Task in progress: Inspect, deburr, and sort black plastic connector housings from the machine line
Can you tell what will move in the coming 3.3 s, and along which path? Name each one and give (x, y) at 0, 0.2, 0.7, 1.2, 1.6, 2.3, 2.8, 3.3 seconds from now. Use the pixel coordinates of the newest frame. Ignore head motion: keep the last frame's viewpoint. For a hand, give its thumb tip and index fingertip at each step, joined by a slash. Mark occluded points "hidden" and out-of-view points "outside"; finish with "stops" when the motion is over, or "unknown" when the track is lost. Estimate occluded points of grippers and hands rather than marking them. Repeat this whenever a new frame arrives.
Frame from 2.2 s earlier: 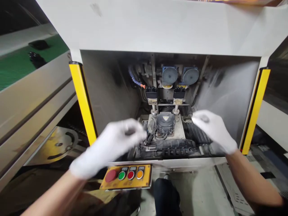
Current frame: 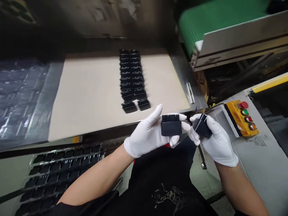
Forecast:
black plastic connector housing: (171, 126) (118, 121) (68, 100) (73, 102) stops
black plastic connector housing: (202, 126) (155, 114) (92, 92) (94, 96) stops
black plastic connector housing: (129, 107) (129, 107) (129, 107) (129, 107) (125, 110) outside outside outside
black plastic connector housing: (144, 104) (144, 104) (144, 104) (144, 104) (149, 107) outside outside outside
left hand: (167, 101)/(188, 120) (112, 110)/(133, 112) (78, 103)/(76, 95) (120, 107)/(117, 99) (133, 111)/(129, 100) outside outside outside
right hand: (206, 115)/(191, 120) (145, 107)/(151, 113) (87, 99)/(92, 94) (136, 100)/(135, 94) (145, 110)/(149, 101) outside outside outside

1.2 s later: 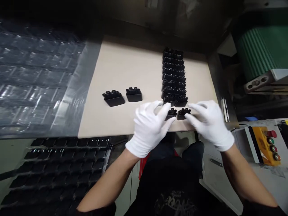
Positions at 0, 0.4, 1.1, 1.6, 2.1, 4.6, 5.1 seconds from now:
black plastic connector housing: (114, 98) (114, 98) (114, 98) (114, 98) (114, 98) (114, 98) (149, 153)
black plastic connector housing: (171, 114) (170, 120) outside outside outside hidden hidden
black plastic connector housing: (183, 114) (188, 119) outside outside outside hidden hidden
left hand: (167, 116)/(165, 106) (179, 123)/(174, 109) outside outside outside (122, 108)/(101, 89) (154, 156)/(148, 146)
right hand: (184, 112)/(183, 105) (187, 122)/(191, 113) outside outside outside unknown

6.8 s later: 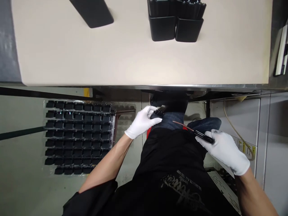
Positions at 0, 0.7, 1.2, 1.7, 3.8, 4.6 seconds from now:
black plastic connector housing: (159, 112) (158, 122) (154, 139) (106, 145) hidden hidden
black plastic connector housing: (94, 12) (94, 12) (94, 12) (94, 12) (94, 12) (142, 124)
black air blow gun with thin nozzle: (202, 136) (204, 133) (201, 143) (192, 142) hidden (199, 143)
left hand: (163, 119)/(158, 111) (155, 126)/(156, 120) (157, 140)/(152, 136) (99, 140)/(112, 135) unknown
right hand: (196, 136)/(205, 142) (199, 134)/(208, 139) (196, 146)/(204, 149) (183, 146)/(187, 144) unknown

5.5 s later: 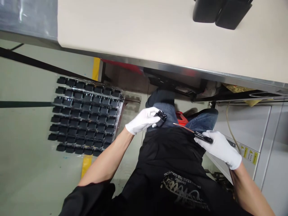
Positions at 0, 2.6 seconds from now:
black plastic connector housing: (160, 118) (100, 125)
black air blow gun with thin nozzle: (202, 137) (258, 141)
left hand: (162, 120)/(162, 115) (115, 126)/(111, 112)
right hand: (195, 138)/(207, 145) (252, 130)/(252, 134)

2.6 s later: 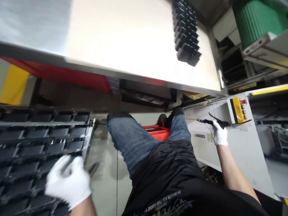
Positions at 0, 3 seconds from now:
black air blow gun with thin nozzle: (218, 123) (207, 100)
left hand: (94, 159)/(87, 142) (159, 91)/(159, 92)

